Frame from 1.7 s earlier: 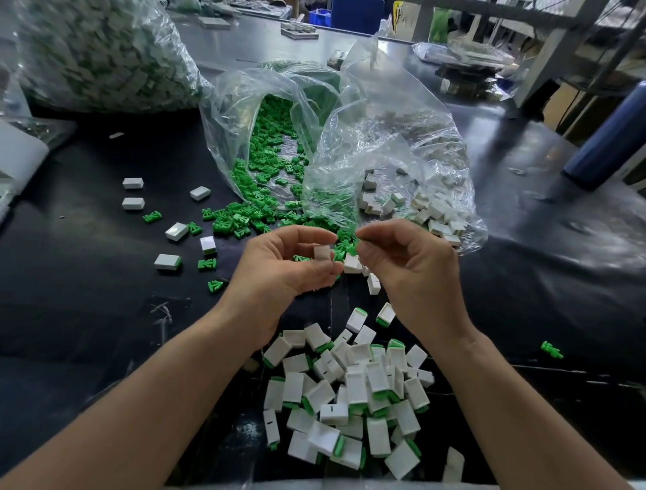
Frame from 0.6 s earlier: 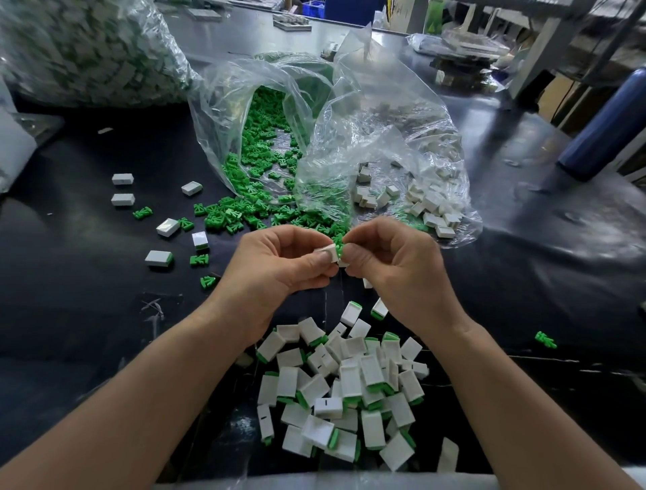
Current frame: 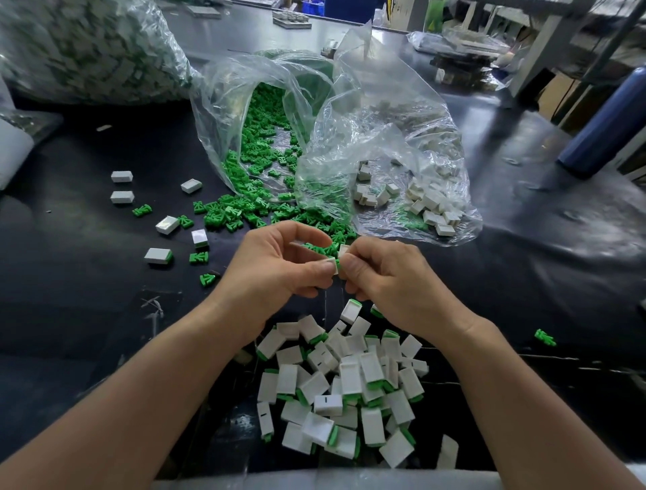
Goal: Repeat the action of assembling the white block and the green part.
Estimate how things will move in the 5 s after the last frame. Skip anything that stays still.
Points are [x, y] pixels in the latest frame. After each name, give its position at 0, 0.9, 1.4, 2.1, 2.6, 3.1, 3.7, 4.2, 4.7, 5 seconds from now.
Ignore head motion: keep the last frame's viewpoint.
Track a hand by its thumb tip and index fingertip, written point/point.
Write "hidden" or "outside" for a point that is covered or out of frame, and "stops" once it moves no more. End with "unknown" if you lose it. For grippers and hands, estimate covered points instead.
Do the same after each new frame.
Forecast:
white plastic block: [330, 266] [336, 255] [338, 247] [342, 253] [340, 250] [336, 262] [336, 269] stops
green plastic clip: [337, 266] [341, 251] [347, 243] [350, 253] [348, 247] [339, 253] hidden hidden hidden hidden
left hand: [339, 268]/[337, 245] [343, 263]/[334, 226] [341, 250]/[332, 213] [351, 264]/[351, 216] [350, 257]/[347, 214] [334, 253]/[346, 219] [334, 261]/[341, 213] [340, 256]/[336, 205] [340, 256]/[337, 209] [340, 258]/[336, 211]
right hand: [337, 253]/[345, 275] [338, 233]/[347, 276] [350, 216]/[294, 247] [349, 218]/[315, 277] [351, 214]/[325, 271] [339, 234]/[318, 269] [333, 234]/[316, 285] [332, 229]/[295, 246] [344, 237]/[311, 250] [328, 231]/[301, 252]

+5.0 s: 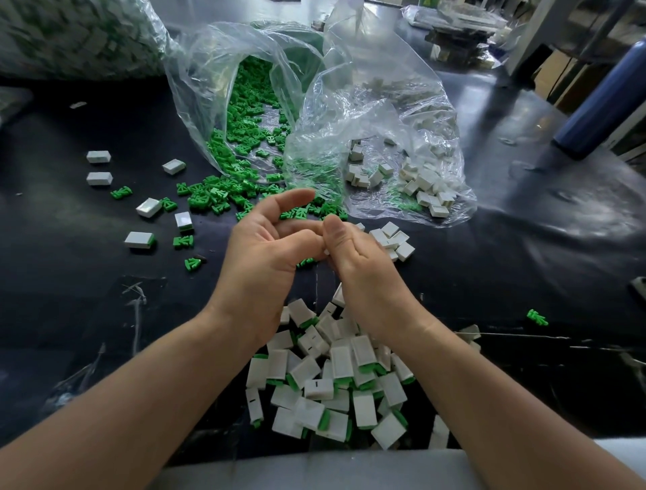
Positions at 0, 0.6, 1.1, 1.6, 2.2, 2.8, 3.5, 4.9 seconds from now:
white plastic block: [327, 251] [328, 249] [337, 255] [371, 302] stops
green plastic clip: hidden hidden [346, 242] [383, 306] stops
white plastic block: hidden hidden [362, 258] [357, 243] [322, 241] [296, 229] [305, 235] [319, 251]
left hand: [331, 239]/[326, 190] [329, 237]/[323, 190] [346, 248]/[343, 208] [325, 228]/[321, 201] [329, 255]/[324, 209] [306, 225]/[299, 196] [315, 232]/[311, 204] [330, 250]/[325, 216]
right hand: [318, 211]/[291, 234] [327, 208]/[284, 236] [368, 187]/[362, 234] [340, 240]/[353, 232] [318, 241]/[328, 220] [323, 251]/[302, 224] [331, 257]/[329, 244] [327, 248]/[327, 236]

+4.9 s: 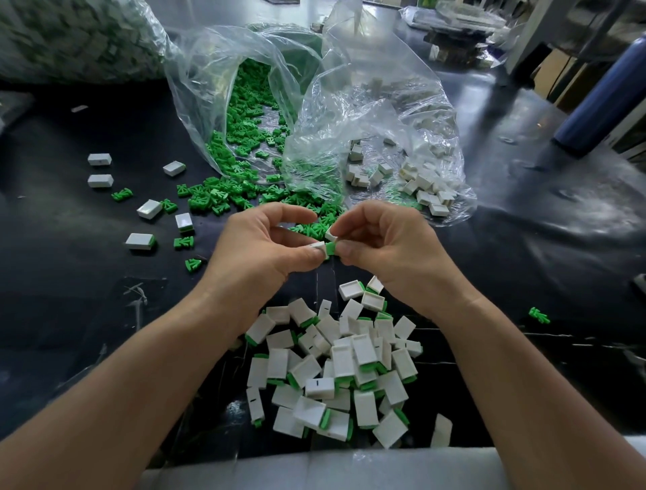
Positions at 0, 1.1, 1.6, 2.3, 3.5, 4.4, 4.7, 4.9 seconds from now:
white plastic block: [319, 250] [320, 250] [333, 238] [327, 232] [331, 252] [329, 253] [338, 247] [337, 244]
green plastic clip: [331, 248] [329, 249] [340, 240] [338, 231] hidden hidden [342, 235] [342, 230]
left hand: [329, 249]/[325, 215] [332, 256]/[329, 212] [339, 242]/[332, 198] [338, 242]/[338, 206] [329, 246]/[335, 202] [328, 246]/[336, 202] [339, 242]/[334, 203] [338, 237]/[336, 206]
right hand: [327, 248]/[327, 235] [326, 241]/[339, 268] [351, 193]/[342, 251] [335, 199]/[314, 253] [323, 209]/[309, 253] [321, 210]/[306, 248] [340, 196]/[329, 262] [348, 192]/[339, 260]

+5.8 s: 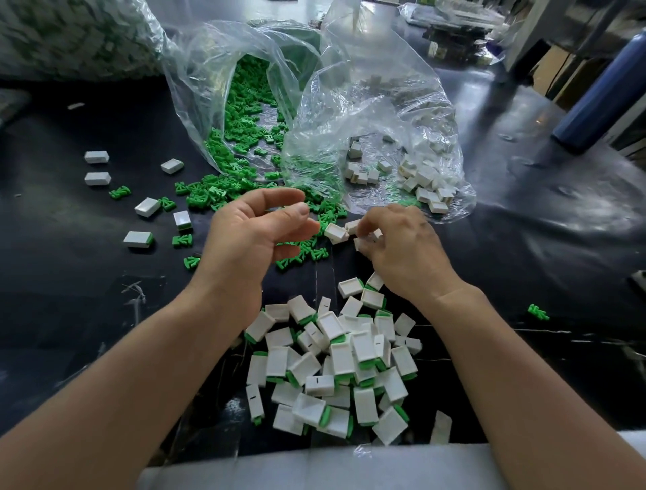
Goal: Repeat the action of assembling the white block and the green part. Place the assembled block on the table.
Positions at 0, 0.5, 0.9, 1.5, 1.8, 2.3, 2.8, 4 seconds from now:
white plastic block: [367, 238] [323, 244] [304, 228] [308, 224] [303, 229] [315, 231] [317, 233] [320, 241]
green plastic clip: hidden hidden hidden [337, 233] [340, 225] [345, 215] [329, 225] [328, 238]
left hand: [307, 204]/[307, 194] [327, 238]/[320, 210] [308, 223]/[298, 199] [306, 224]/[305, 202] [301, 226]/[310, 213] [327, 240]/[324, 210] [331, 238]/[331, 219] [331, 246]/[330, 217]
right hand: [357, 235]/[355, 231] [317, 241]/[319, 234] [321, 239]/[310, 233] [331, 234]/[330, 216] [332, 227]/[327, 217] [339, 212]/[342, 199] [326, 220]/[329, 213] [328, 233]/[338, 256]

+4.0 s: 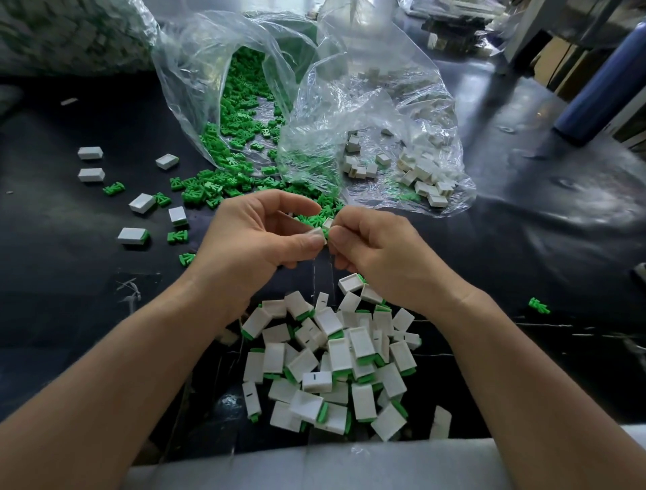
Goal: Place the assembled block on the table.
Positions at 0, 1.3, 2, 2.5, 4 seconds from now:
white plastic block: [317, 235] [327, 225] [327, 239] [325, 243] [325, 232]
green plastic clip: [325, 232] [335, 221] [330, 228] hidden [330, 221]
left hand: [328, 241]/[327, 211] [339, 236]/[341, 197] [324, 231]/[339, 197] [322, 239]/[327, 188] [330, 245]/[332, 195]
right hand: [325, 228]/[335, 251] [328, 195]/[304, 245] [321, 199]/[303, 258] [316, 205]/[305, 258] [329, 207]/[331, 217]

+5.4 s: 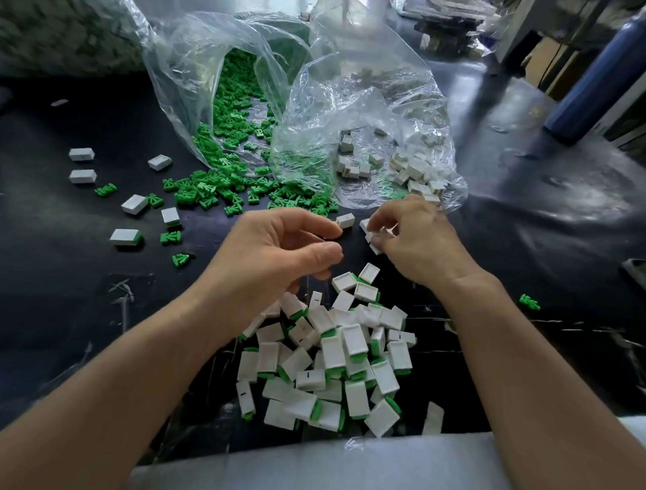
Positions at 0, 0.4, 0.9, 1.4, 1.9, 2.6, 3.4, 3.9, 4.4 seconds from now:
white plastic block: [376, 235] [311, 237] [274, 212] [285, 217] [306, 230] [310, 236] [310, 231] [310, 247] [314, 240]
green plastic clip: hidden hidden hidden [320, 263] [334, 215] [319, 231] [320, 227] [319, 246] hidden
left hand: [348, 251]/[347, 234] [324, 252]/[324, 207] [286, 215]/[277, 187] [295, 222]/[294, 200] [313, 237]/[310, 221] [317, 240]/[314, 226] [319, 235]/[315, 216] [322, 253]/[323, 209] [324, 248]/[323, 203]
right hand: [368, 228]/[363, 224] [304, 235]/[313, 230] [297, 247]/[283, 220] [309, 261]/[316, 251] [329, 210]/[336, 204] [312, 228]/[319, 224] [319, 220]/[318, 246] [317, 237]/[325, 255] [319, 228]/[327, 247]

